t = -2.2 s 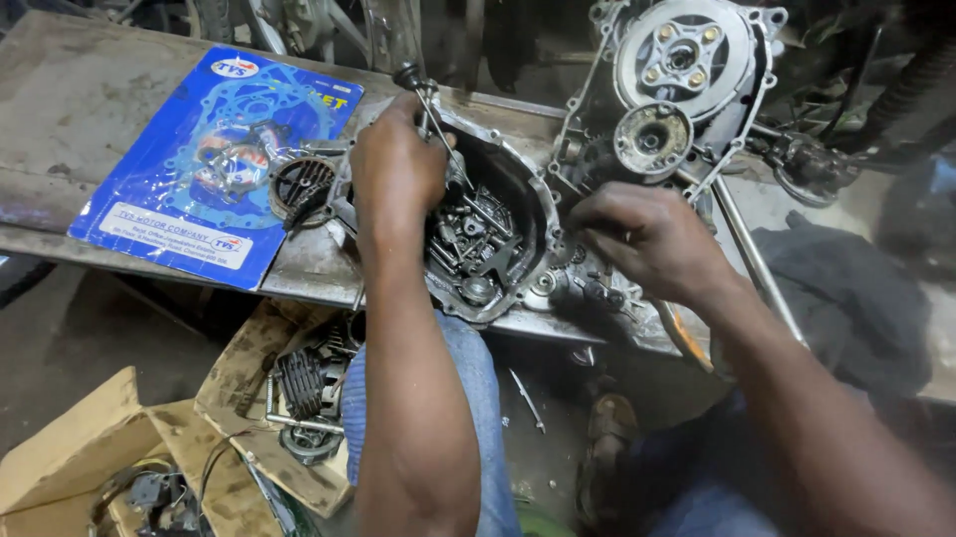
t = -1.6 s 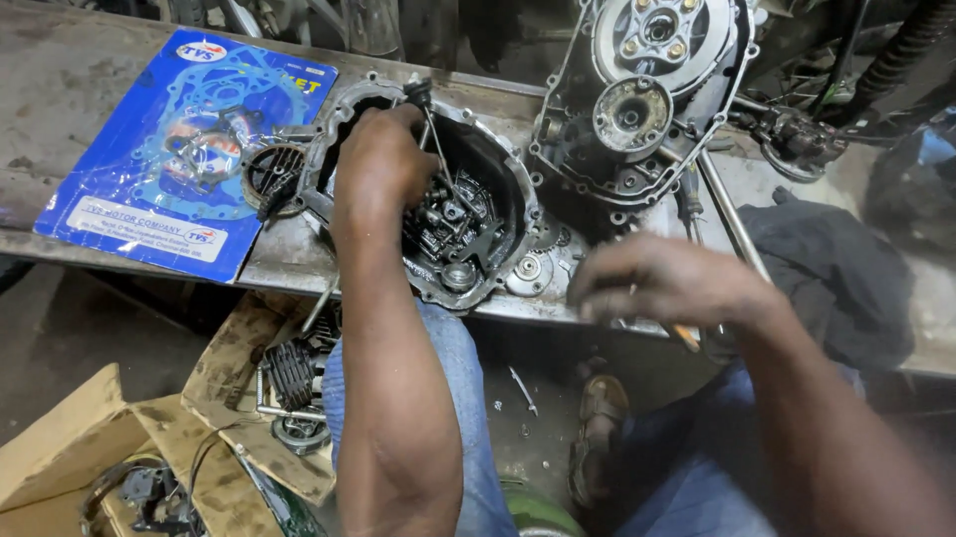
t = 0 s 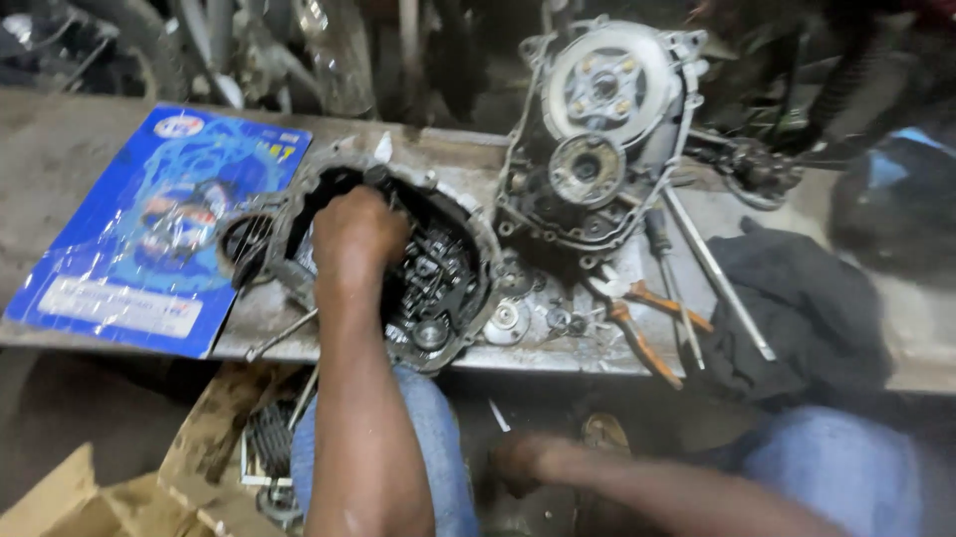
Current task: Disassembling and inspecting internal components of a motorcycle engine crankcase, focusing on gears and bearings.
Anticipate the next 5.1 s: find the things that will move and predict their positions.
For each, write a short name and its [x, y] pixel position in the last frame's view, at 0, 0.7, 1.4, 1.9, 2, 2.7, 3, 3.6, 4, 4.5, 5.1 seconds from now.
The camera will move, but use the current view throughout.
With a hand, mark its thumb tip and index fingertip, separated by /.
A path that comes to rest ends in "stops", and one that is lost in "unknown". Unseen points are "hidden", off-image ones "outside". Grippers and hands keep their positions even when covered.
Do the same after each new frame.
bunch of long steel engine studs: [303, 346] [324, 327] [322, 326] [318, 331] [317, 328] [335, 324] [331, 316] [332, 288] [339, 281] [362, 285] [355, 278]
left hand: [391, 223]/[378, 226] [404, 225]/[401, 232] [397, 227]/[403, 235] [400, 235]/[399, 242] [403, 235]/[400, 245] [396, 222]/[397, 229] [394, 219]/[393, 225] [376, 278]/[383, 274] [362, 355]/[375, 334] [403, 235]/[410, 241] [456, 263]/[446, 238]
right hand: [522, 483]/[522, 478] [594, 106]/[606, 93] [590, 101]/[607, 91] [610, 86]/[611, 102] [609, 84]/[612, 104] [531, 282]/[513, 269] [424, 279]/[430, 270] [378, 230]/[382, 237] [389, 232]/[396, 241] [275, 201]/[280, 204] [488, 209]/[471, 198]

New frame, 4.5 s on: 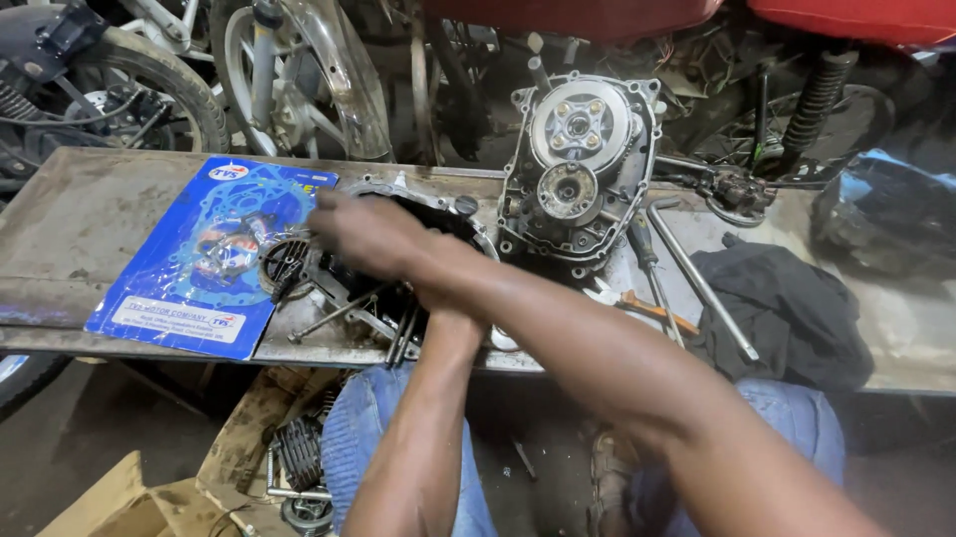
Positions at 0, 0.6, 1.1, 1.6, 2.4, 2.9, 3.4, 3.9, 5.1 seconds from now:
bunch of long steel engine studs: [381, 306] [375, 300] [399, 292] stops
small round bearing: [465, 206] hidden hidden hidden [552, 250] stops
left hand: [415, 262]/[421, 268] [461, 285]/[453, 265] [613, 211]/[628, 198] [611, 272]/[630, 268] [531, 233]/[565, 219] [535, 236]/[566, 212] [535, 237]/[567, 225] [555, 244]/[562, 215] [557, 247]/[579, 237]
right hand: [311, 234]/[314, 238] [487, 237]/[473, 229] [597, 228]/[587, 226] [635, 249]/[612, 259] [609, 291]/[591, 257] [609, 290]/[590, 264] [607, 286]/[586, 267] [604, 285]/[589, 260] [606, 288]/[586, 268]

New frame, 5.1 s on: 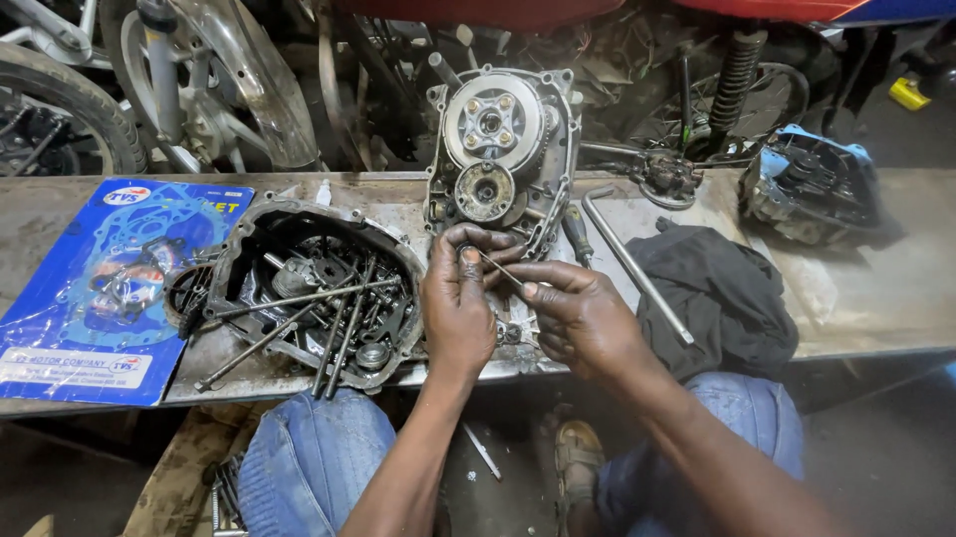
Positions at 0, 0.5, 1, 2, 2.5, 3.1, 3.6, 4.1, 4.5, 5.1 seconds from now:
left hand: [470, 251]/[492, 240] [456, 242]/[475, 215] [459, 247]/[489, 229] [443, 240]/[459, 201] [440, 226]/[470, 219] [451, 198]/[493, 241] [456, 196]/[494, 240] [461, 208]/[498, 255] [449, 213]/[490, 261] [424, 214]/[514, 248]

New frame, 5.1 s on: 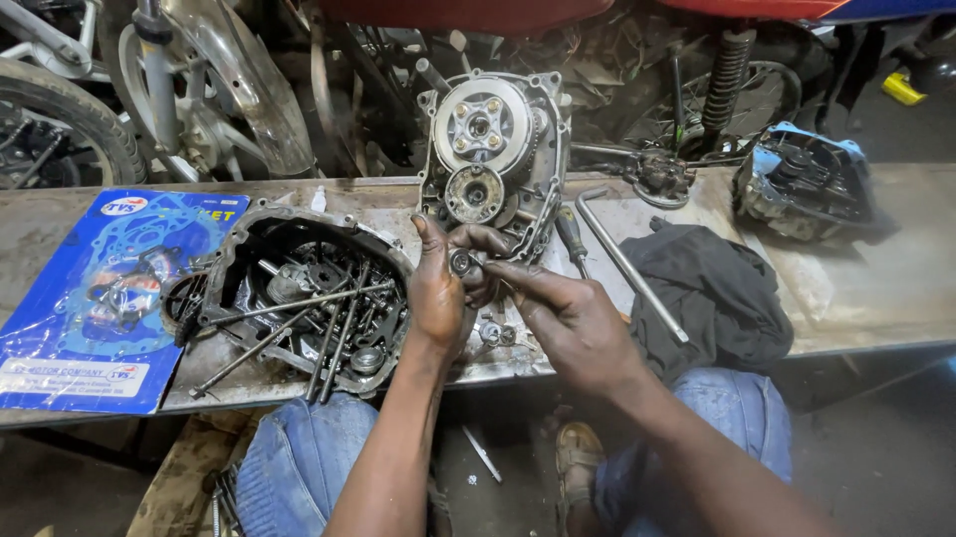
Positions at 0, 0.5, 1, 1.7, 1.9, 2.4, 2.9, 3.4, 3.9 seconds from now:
thin metal pick: [481, 264] [499, 281] [497, 282] [495, 285] [493, 283] [494, 288] [499, 302] [505, 304] [472, 287]
left hand: [413, 217]/[503, 249] [435, 219]/[522, 250] [485, 240]/[537, 262] [418, 225]/[522, 246] [416, 226]/[517, 245] [455, 230]/[528, 255] [484, 255]/[525, 274] [497, 263]/[531, 277] [444, 239]/[509, 232]
right hand: [525, 299]/[490, 265] [525, 297]/[492, 275] [538, 301]/[508, 285] [524, 300]/[492, 281] [527, 299]/[495, 278] [528, 305]/[499, 287] [530, 312]/[513, 296] [530, 310]/[519, 298] [501, 318]/[488, 302]

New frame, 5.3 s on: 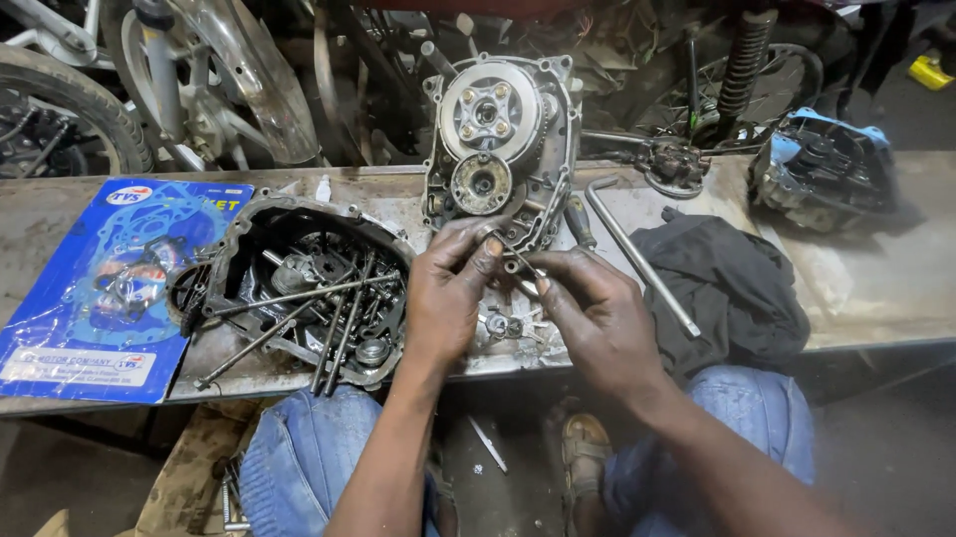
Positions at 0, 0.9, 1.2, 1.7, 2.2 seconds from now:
thin metal pick: [524, 263] [520, 263] [513, 261] [504, 269] [507, 268]
left hand: [498, 243]/[504, 213] [486, 235]/[487, 209] [478, 237]/[485, 218] [472, 247]/[492, 230] [476, 249]/[494, 238]
right hand: [542, 278]/[525, 255] [544, 285]/[519, 250] [536, 283]/[513, 248] [523, 289]/[505, 261] [529, 288]/[509, 264]

